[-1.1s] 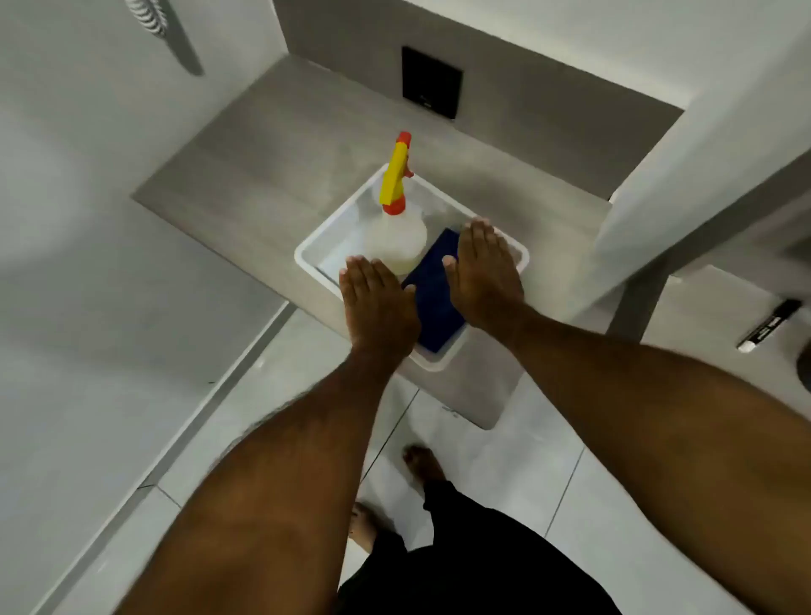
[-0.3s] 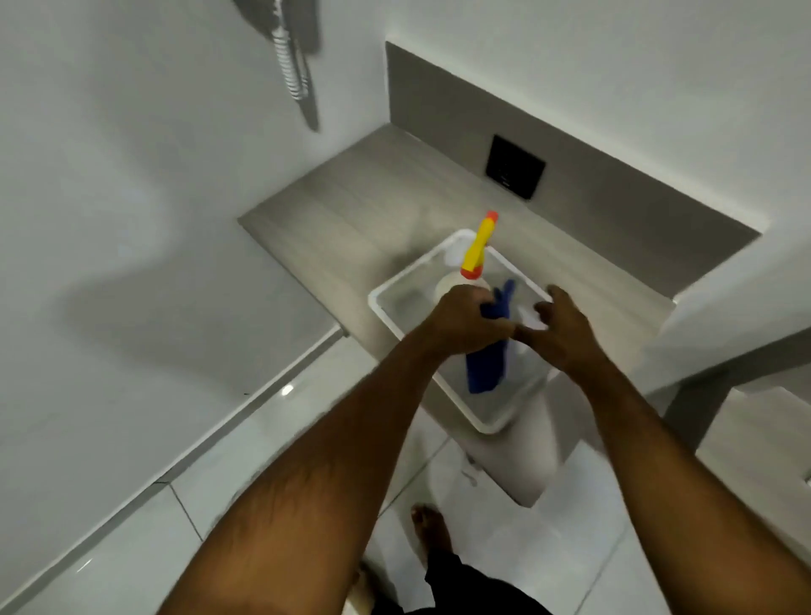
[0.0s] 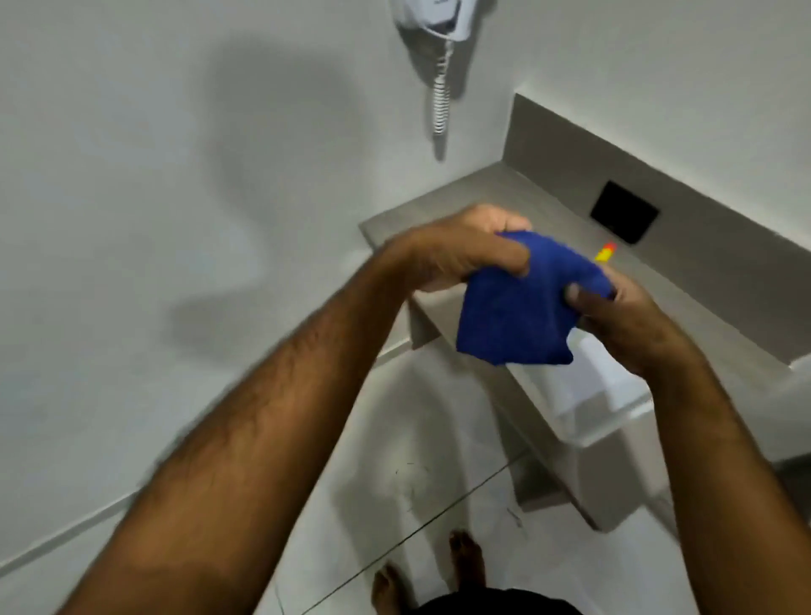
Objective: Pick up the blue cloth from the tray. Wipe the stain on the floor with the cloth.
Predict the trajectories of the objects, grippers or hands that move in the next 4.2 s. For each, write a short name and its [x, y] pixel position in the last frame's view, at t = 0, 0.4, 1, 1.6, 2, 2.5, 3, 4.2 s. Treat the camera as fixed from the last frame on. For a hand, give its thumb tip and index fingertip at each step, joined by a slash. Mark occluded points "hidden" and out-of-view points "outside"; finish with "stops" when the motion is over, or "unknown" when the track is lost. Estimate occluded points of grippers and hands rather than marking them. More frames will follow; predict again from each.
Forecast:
blue cloth: [527, 302] [336, 340] [398, 436] [440, 446] [423, 464] [403, 472] [405, 481] [406, 480]
left hand: [523, 273]/[530, 266] [281, 324]/[283, 315] [375, 418]/[364, 408] [381, 503]/[363, 480] [383, 517]/[360, 479] stops
right hand: [563, 293]/[553, 267] [358, 305]/[346, 303] [392, 434]/[389, 431] [436, 447]/[443, 448] [407, 482]/[409, 458] [399, 496]/[385, 470] [401, 504]/[386, 477] [403, 507]/[388, 477]

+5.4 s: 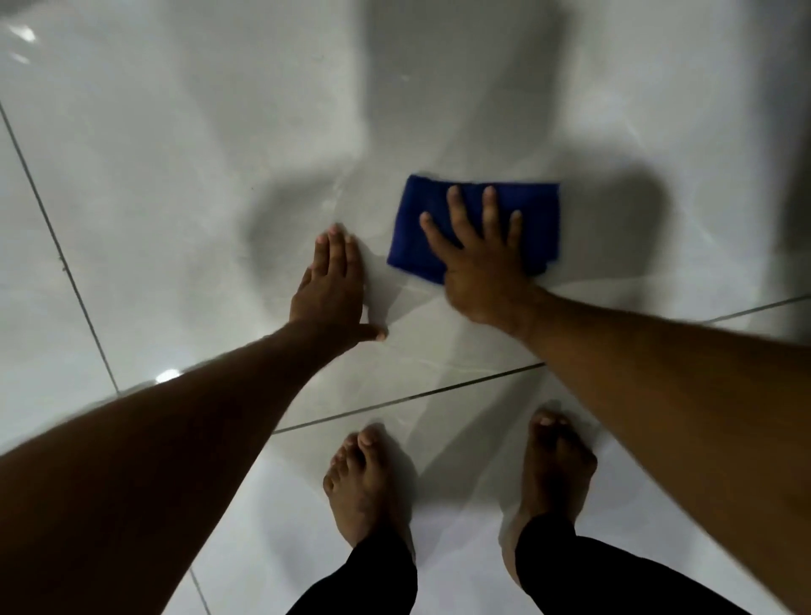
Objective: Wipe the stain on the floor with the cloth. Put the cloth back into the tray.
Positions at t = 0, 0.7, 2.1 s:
blue cloth: [475, 230] [460, 316] hidden
left hand: [388, 336]/[346, 231] [418, 329]/[417, 318] unknown
right hand: [450, 277]/[426, 214] [479, 302]/[494, 295] unknown

